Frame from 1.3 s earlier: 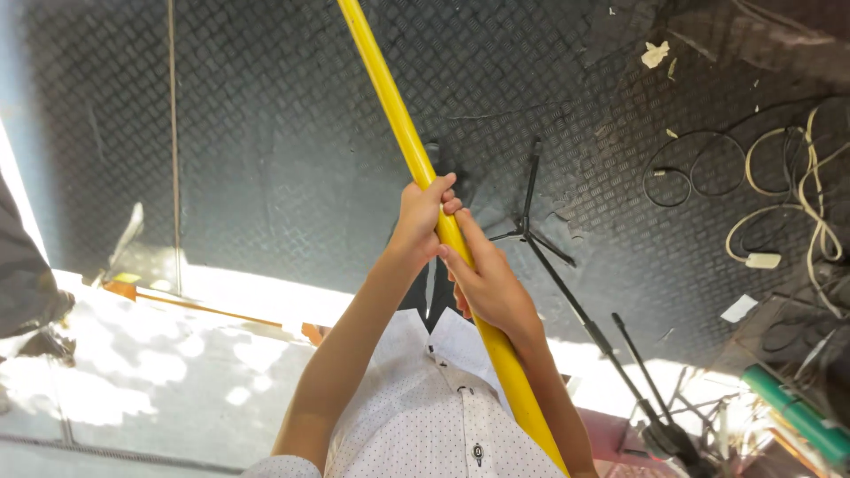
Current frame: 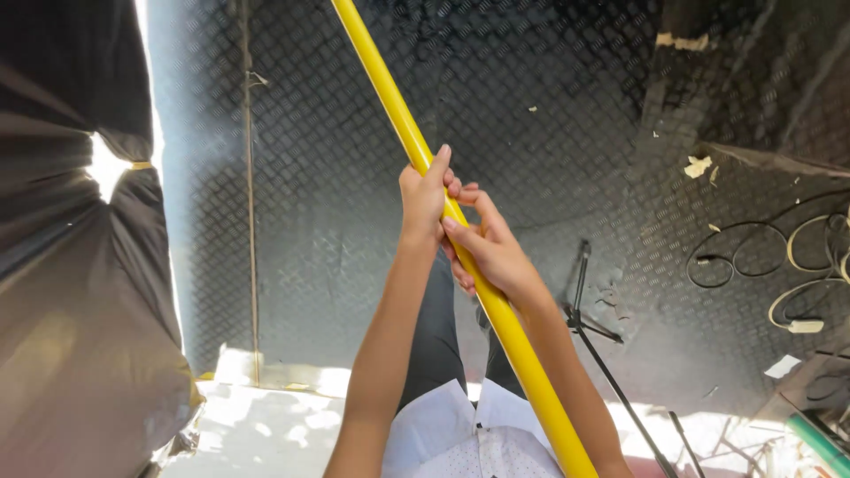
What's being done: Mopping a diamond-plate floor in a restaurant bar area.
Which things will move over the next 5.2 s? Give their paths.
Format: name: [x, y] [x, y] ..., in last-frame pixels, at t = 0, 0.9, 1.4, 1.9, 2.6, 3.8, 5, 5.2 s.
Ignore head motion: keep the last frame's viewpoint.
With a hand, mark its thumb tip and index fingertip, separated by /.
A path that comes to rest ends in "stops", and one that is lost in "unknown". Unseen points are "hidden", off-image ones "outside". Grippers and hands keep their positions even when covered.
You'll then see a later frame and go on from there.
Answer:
yellow-handled mop: [456, 226] [467, 215] [572, 345] [572, 299] outside outside outside outside
left hand: [444, 146]/[442, 170] [454, 135]/[449, 161] [571, 290]/[565, 305] [578, 270]/[573, 285] outside outside outside outside
right hand: [448, 220]/[447, 203] [454, 219]/[448, 213] [576, 377]/[565, 368] [590, 349]/[579, 348] outside/[497, 28] outside outside outside

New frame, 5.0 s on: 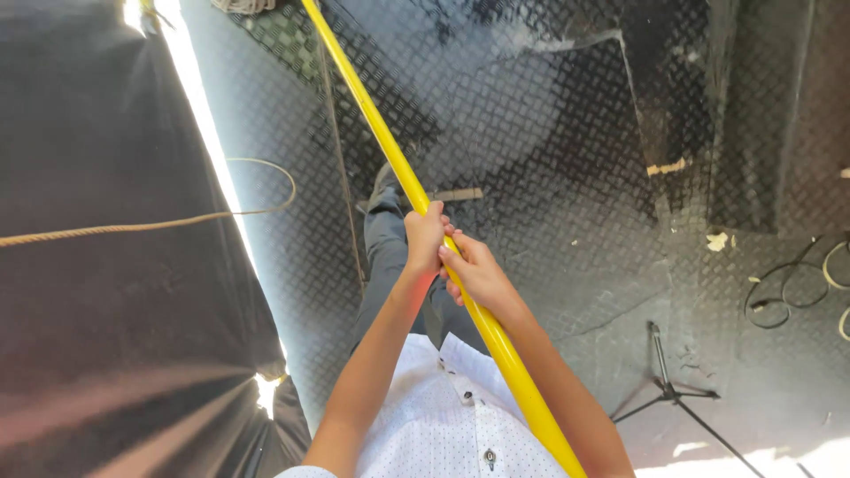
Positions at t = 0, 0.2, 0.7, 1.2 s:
yellow-handled mop: [425, 210] [399, 150] [345, 56] [349, 120]
left hand: [439, 202]/[441, 216] [413, 141]/[417, 151] [349, 33]/[354, 45] [361, 105]/[361, 119]
right hand: [441, 249]/[440, 256] [411, 181]/[408, 177] [334, 57]/[341, 59] [349, 137]/[348, 144]

